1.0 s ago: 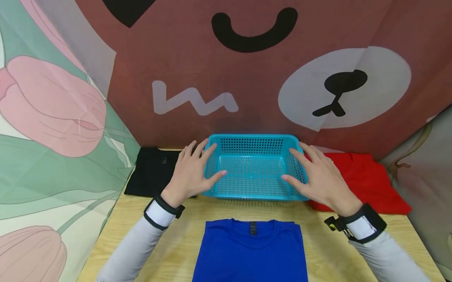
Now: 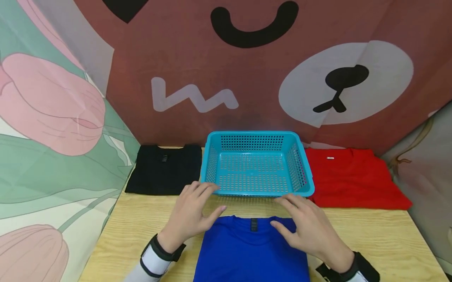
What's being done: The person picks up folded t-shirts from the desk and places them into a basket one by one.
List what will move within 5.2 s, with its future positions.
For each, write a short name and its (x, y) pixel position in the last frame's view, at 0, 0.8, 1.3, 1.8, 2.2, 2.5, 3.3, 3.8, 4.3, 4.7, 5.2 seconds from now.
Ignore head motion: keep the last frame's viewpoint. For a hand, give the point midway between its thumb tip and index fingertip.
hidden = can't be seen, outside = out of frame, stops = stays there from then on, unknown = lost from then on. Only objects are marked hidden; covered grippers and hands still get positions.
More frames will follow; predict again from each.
blue folded t-shirt: (253, 253) (253, 253) (253, 253) (252, 252) (252, 254) (253, 254) (254, 253) (256, 241) (258, 222) (258, 199) (258, 180)
left hand: (225, 198) (229, 220) (228, 225) (226, 229) (222, 235) (221, 232) (218, 225) (215, 210) (214, 186) (217, 166) (221, 147)
right hand: (275, 214) (280, 226) (283, 232) (285, 235) (285, 233) (288, 227) (289, 238) (299, 223) (302, 196) (300, 173) (298, 153)

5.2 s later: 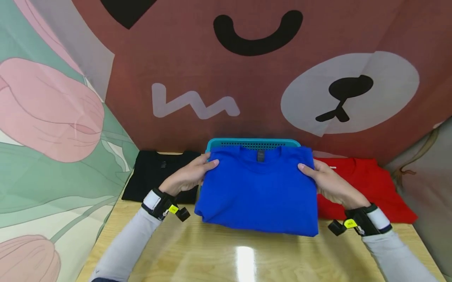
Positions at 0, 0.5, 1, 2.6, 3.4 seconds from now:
blue folded t-shirt: (259, 189) (258, 174) (257, 172) (253, 180) (253, 181)
left hand: (221, 154) (220, 148) (222, 150) (225, 169) (230, 163)
right hand: (300, 162) (294, 150) (290, 149) (285, 167) (285, 158)

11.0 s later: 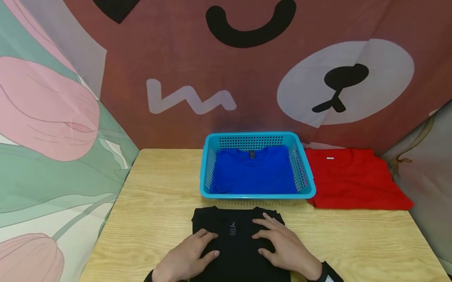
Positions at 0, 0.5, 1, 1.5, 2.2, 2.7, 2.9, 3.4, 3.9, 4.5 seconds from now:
black folded t-shirt: (237, 246) (251, 246) (255, 245) (255, 245) (255, 247) (256, 251) (256, 251) (257, 248) (260, 235) (261, 196)
left hand: (220, 247) (223, 228) (224, 214) (223, 210) (225, 224) (222, 231) (227, 229) (221, 221) (218, 204) (220, 175)
right hand: (256, 247) (275, 240) (281, 221) (283, 221) (288, 229) (287, 238) (286, 245) (291, 236) (299, 215) (296, 177)

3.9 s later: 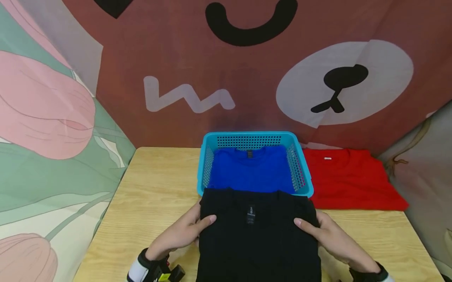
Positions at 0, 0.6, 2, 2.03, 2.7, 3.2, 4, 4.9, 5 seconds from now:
black folded t-shirt: (258, 236) (259, 197) (252, 168) (252, 168) (252, 172) stops
left hand: (216, 204) (218, 175) (222, 152) (222, 153) (219, 150) (224, 152) (231, 179) (294, 210) (306, 219)
right hand: (297, 215) (295, 178) (281, 148) (281, 148) (281, 153) (278, 148) (274, 172) (309, 172) (315, 172)

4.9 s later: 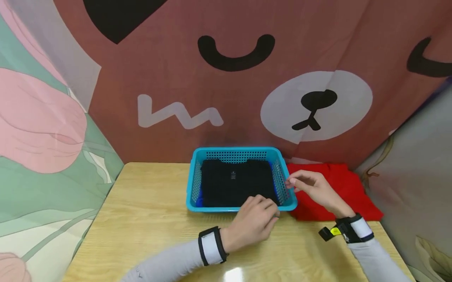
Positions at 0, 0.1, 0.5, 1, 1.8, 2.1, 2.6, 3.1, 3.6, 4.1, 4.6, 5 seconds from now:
red folded t-shirt: (337, 188) (337, 188) (337, 188) (337, 188) (327, 193) (327, 195) (328, 205) (325, 217) (326, 228) (332, 241) (333, 250) (331, 251)
left hand: (280, 218) (290, 226) (316, 246) (322, 229) (311, 227) (310, 229) (310, 239) (310, 245) (308, 249) (314, 249) (315, 260) unknown
right hand: (292, 182) (297, 182) (311, 187) (328, 189) (331, 199) (331, 202) (332, 211) (331, 219) (332, 231) (335, 245) (337, 251) (337, 230)

